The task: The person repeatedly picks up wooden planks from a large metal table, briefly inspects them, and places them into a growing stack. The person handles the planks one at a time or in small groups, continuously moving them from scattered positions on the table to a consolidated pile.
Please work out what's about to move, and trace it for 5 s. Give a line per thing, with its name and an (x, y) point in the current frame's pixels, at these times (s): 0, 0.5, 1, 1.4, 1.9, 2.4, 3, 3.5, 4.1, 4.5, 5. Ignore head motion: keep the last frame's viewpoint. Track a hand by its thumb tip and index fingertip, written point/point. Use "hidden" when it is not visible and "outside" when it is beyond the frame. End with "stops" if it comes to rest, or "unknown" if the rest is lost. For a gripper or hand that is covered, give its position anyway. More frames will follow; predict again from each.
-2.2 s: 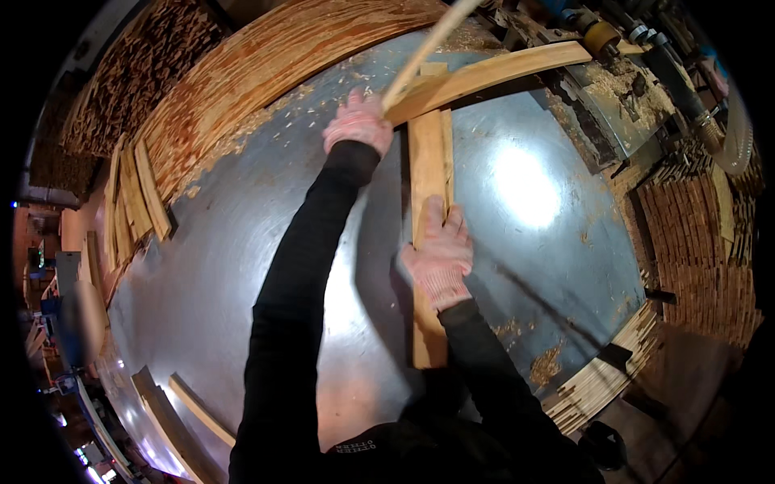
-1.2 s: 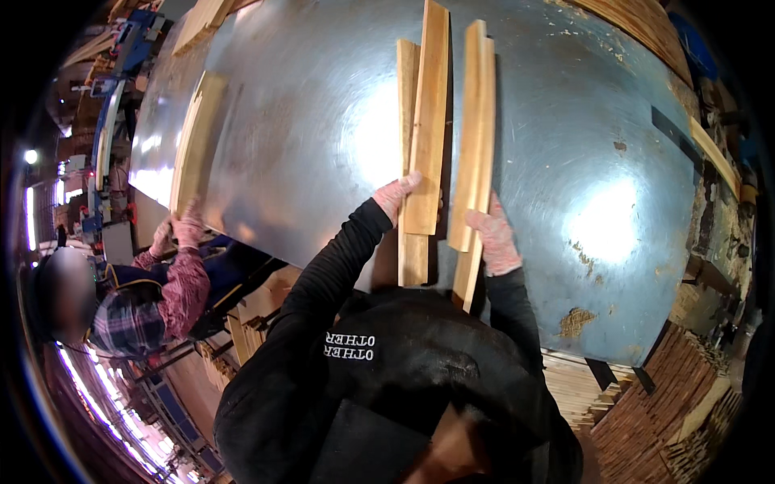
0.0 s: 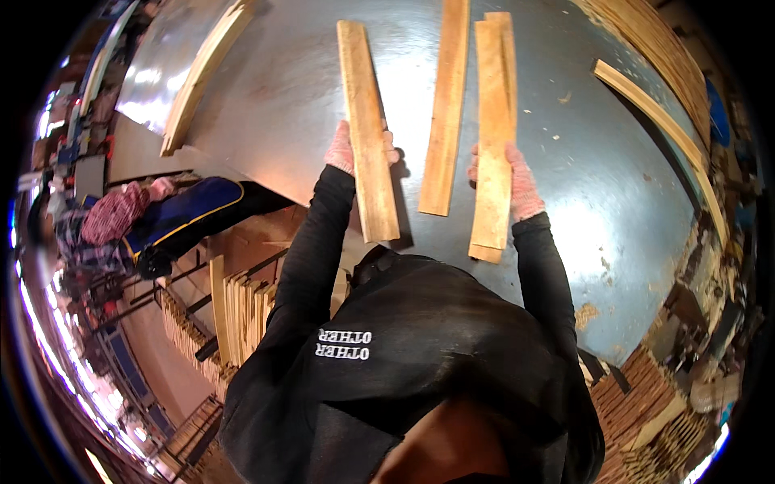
yellowish wooden plank: (492, 139) (486, 121) (411, 101) (346, 129) (382, 192) (219, 376) (239, 320) hidden hidden hidden hidden
tan wooden plank: (509, 127) (502, 104) (455, 75) (440, 83) (440, 83) (440, 83) hidden hidden hidden hidden hidden
tan wooden plank: (446, 109) (446, 109) (443, 66) (406, 94) (406, 94) (406, 94) hidden hidden hidden hidden hidden
short wooden plank: hidden hidden hidden hidden hidden hidden hidden (523, 19) (521, 12) (608, 16) (633, 71)
reddish wooden plank: hidden hidden hidden hidden hidden hidden hidden (614, 155) (598, 182) (646, 113) (695, 126)
left hand: (345, 122)/(385, 124) (358, 119)/(330, 113) (401, 159)/(395, 146) (346, 189)/(350, 177) (347, 212)/(343, 181) (260, 367)/(253, 365) (238, 304)/(237, 306) (291, 243)/(292, 231) (512, 10)/(510, 20) (565, 27)/(570, 8) (583, 99)/(587, 62)
right hand: (510, 142)/(478, 150) (497, 142)/(494, 128) (450, 142)/(438, 115) (377, 128)/(392, 108) (446, 191)/(429, 164) (404, 175)/(379, 161) (336, 244)/(339, 229) (526, 214)/(556, 196) (610, 235)/(621, 214) (667, 181)/(682, 158) (682, 180)/(700, 177)

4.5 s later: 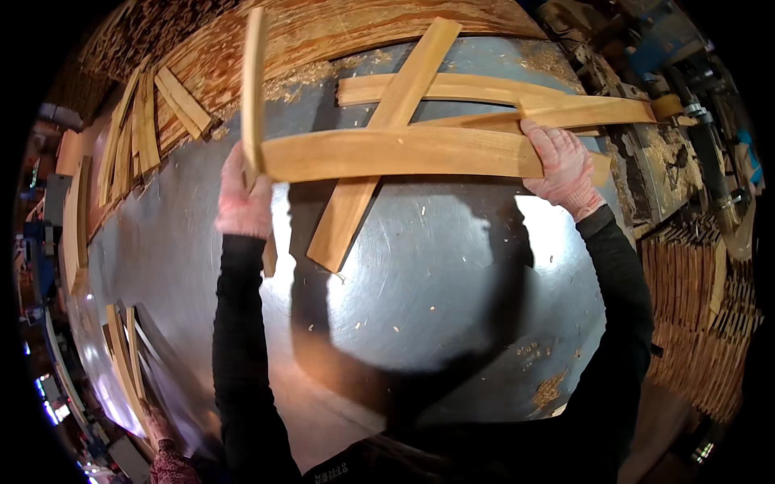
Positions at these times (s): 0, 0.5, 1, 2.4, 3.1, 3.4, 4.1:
short wooden plank: (253, 121) (350, 138) (256, 333) (230, 365) (216, 432) (222, 456) (189, 407)
reddish wooden plank: (424, 154) (499, 65) (388, 184) (261, 353) stops
long wooden plank: (390, 121) (391, 110) (269, 260) (206, 297) (223, 416) (223, 436) (181, 385)
light wooden plank: (454, 88) (454, 88) (454, 88) (396, 178) (272, 390) (236, 430) (192, 386)
golden wooden plank: hidden hidden hidden (452, 219) (444, 348) (444, 348) (422, 348)
left hand: (256, 182)/(239, 151) (356, 219)/(319, 175) (285, 384)/(246, 367) (284, 416)/(235, 399) (274, 451)/(263, 433) (278, 463)/(270, 451) (250, 445)/(233, 438)
right hand: (529, 182)/(522, 134) (547, 150)/(566, 113) (452, 214)/(420, 152) (416, 209)/(407, 139) (236, 361)/(244, 308) (212, 373)/(228, 363) (443, 335)/(415, 293)

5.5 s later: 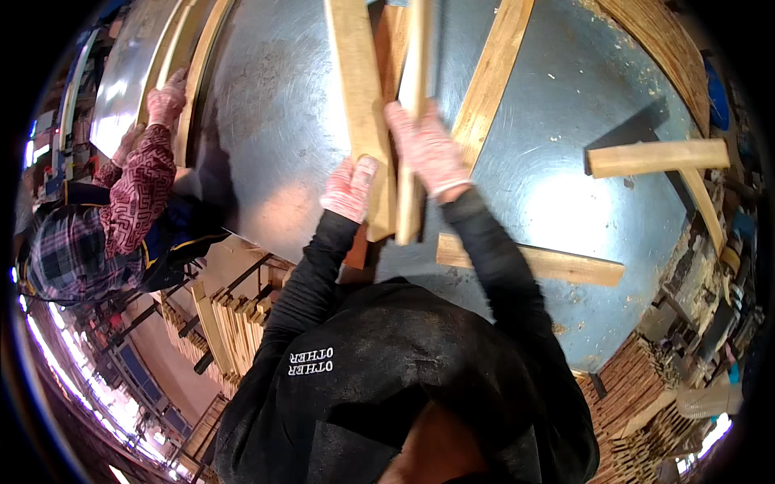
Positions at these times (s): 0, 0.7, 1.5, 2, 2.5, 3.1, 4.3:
golden wooden plank: (361, 109) (302, 131) (329, 82) (282, 67) (248, 86) (270, 76) hidden
light wooden plank: (413, 121) (486, 93) (348, 73) (292, 71) (258, 89) (280, 78) hidden
light wooden plank: (490, 79) (490, 79) (515, 25) (309, 71) (268, 95) (290, 83) hidden
wide wooden plank: hidden (616, 97) (616, 97) (616, 97) (610, 88) (466, 93) (460, 103)
light wooden plank: hidden hidden hidden hidden (659, 162) (659, 162) (501, 97)
light wooden plank: hidden hidden hidden hidden (683, 191) (683, 191) (576, 122)
left hand: (374, 167)/(364, 155) (316, 190)/(314, 168) (342, 171)/(347, 158) (280, 142)/(268, 134) (243, 183)/(223, 160) (440, 168)/(445, 154) (441, 159)/(440, 143)
right hand: (391, 119)/(415, 110) (479, 131)/(468, 99) (473, 31)/(518, 39) (294, 157)/(307, 136) (582, 106)/(596, 62) (528, 56)/(564, 38) (503, 162)/(539, 151)

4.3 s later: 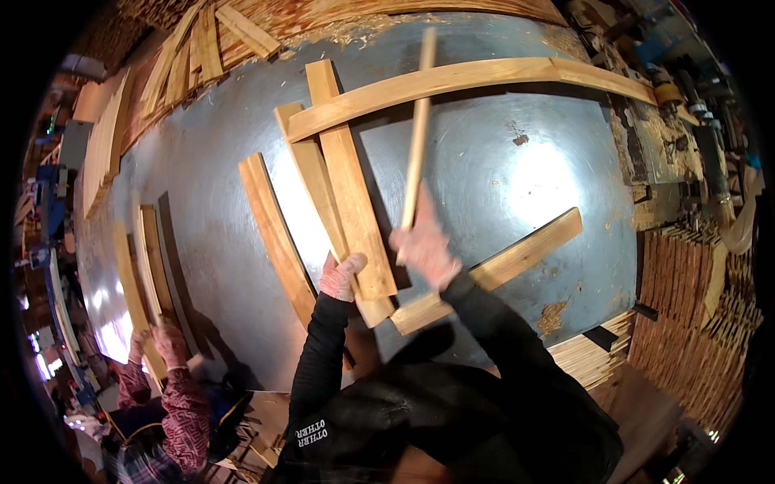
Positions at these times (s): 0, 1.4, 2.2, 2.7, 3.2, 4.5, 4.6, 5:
wide wooden plank: (325, 212) (331, 182) (322, 194) (196, 260) (194, 286) hidden hidden hidden
light wooden plank: (349, 181) (338, 168) (329, 185) (205, 256) (200, 284) hidden hidden hidden
light wooden plank: (418, 145) (351, 164) (340, 180) (216, 252) (206, 281) hidden hidden hidden
light wooden plank: (418, 85) (447, 90) (346, 172) (226, 248) (214, 280) hidden hidden hidden
light wooden plank: hidden hidden (474, 80) (422, 92) (368, 154) (343, 200) (351, 198) (260, 244)
pale wooden plank: hidden hidden hidden (545, 81) (545, 81) (379, 93) (397, 164) (366, 201)
left hand: (351, 257)/(347, 242) (367, 247)/(329, 231) (369, 264)/(311, 243) (239, 316)/(211, 295) (313, 283)/(302, 262) (375, 264)/(361, 237) (392, 260)/(369, 232) (277, 300)/(275, 285)
right hand: (386, 228)/(416, 190) (455, 104)/(449, 69) (376, 151)/(379, 123) (425, 95)/(438, 87) (378, 89)/(350, 107) (403, 109)/(418, 100) (364, 138)/(382, 128) (360, 163)/(362, 159)

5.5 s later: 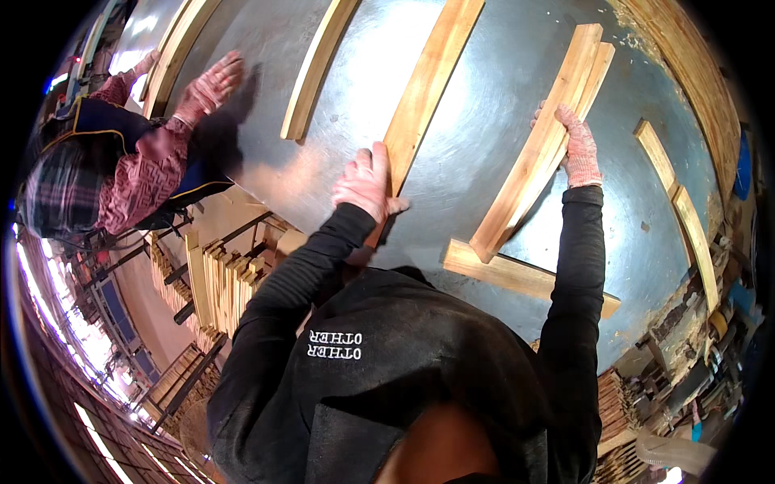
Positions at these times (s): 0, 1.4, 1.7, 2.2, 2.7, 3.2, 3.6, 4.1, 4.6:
reddish wooden plank: (418, 109) (461, 137) (397, 93) (340, 100) stops
knotty wooden plank: (527, 278) (527, 278) (527, 278) (561, 183) (474, 89) (486, 111) (464, 104) (436, 84) (382, 156)
pale wooden plank: (539, 145) (483, 138) (408, 106) (308, 68) stops
golden wooden plank: hidden hidden (640, 77) (640, 77) (558, 51) (459, 80) (444, 49) (423, 47) (425, 86)
pale knotty plank: hidden hidden hidden hidden (689, 192) (646, 116) (647, 125) (612, 117) (589, 134)
reddish wooden plank: hidden hidden hidden hidden hidden hidden hidden (583, 199) (600, 147)
left hand: (387, 178)/(367, 134) (482, 154)/(478, 142) (362, 102)/(381, 105) (375, 119)/(353, 86) (476, 146)/(471, 142) (479, 144)/(470, 133) (440, 147)/(435, 125) (409, 183)/(377, 136) (368, 152)/(360, 114)
right hand: (558, 108)/(550, 104) (481, 82)/(490, 80) (521, 191)/(531, 138) (551, 207)/(559, 173) (568, 127)/(598, 100) (648, 159)/(671, 120) (644, 166)/(669, 139) (586, 128)/(629, 122) (421, 167)/(430, 144)

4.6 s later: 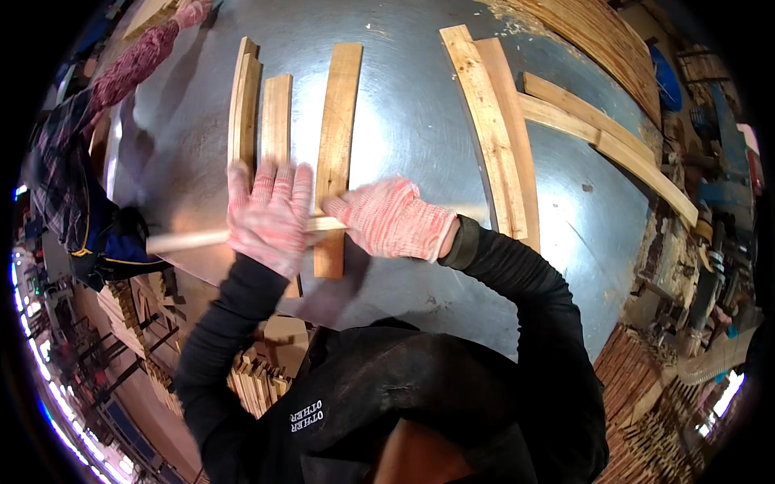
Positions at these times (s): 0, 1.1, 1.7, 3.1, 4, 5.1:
reddish wooden plank: (276, 139) (272, 174) (235, 168) (252, 166) (252, 166) hidden
knotty wooden plank: (317, 225) (179, 217) (179, 217) (179, 217) (179, 217) hidden
pale wooden plank: (245, 115) (246, 151) (224, 156) (254, 155) (254, 155) hidden
golden wooden plank: (335, 151) (335, 151) (244, 173) (271, 164) (271, 164) hidden
pale knotty plank: (488, 133) (351, 153) (255, 184) (280, 171) (280, 171) hidden
reddish wooden plank: (515, 133) (515, 133) (515, 133) (392, 119) (341, 148) (390, 130)
light wooden plank: hidden (550, 91) (550, 91) (455, 132) (343, 166) (401, 146)
tan wooden plank: hidden (545, 117) (545, 117) (545, 117) (495, 157) (427, 148)
left hand: (305, 225)/(288, 194) (289, 247)/(251, 202) (262, 242)/(217, 216) (371, 201)/(353, 186) (321, 185)/(319, 170) (385, 202)/(355, 176)
right hand: (354, 223)/(356, 201) (336, 186)/(375, 154) (320, 200)/(336, 165) (437, 102)/(445, 109) (523, 209)/(526, 179) (419, 149)/(414, 148)

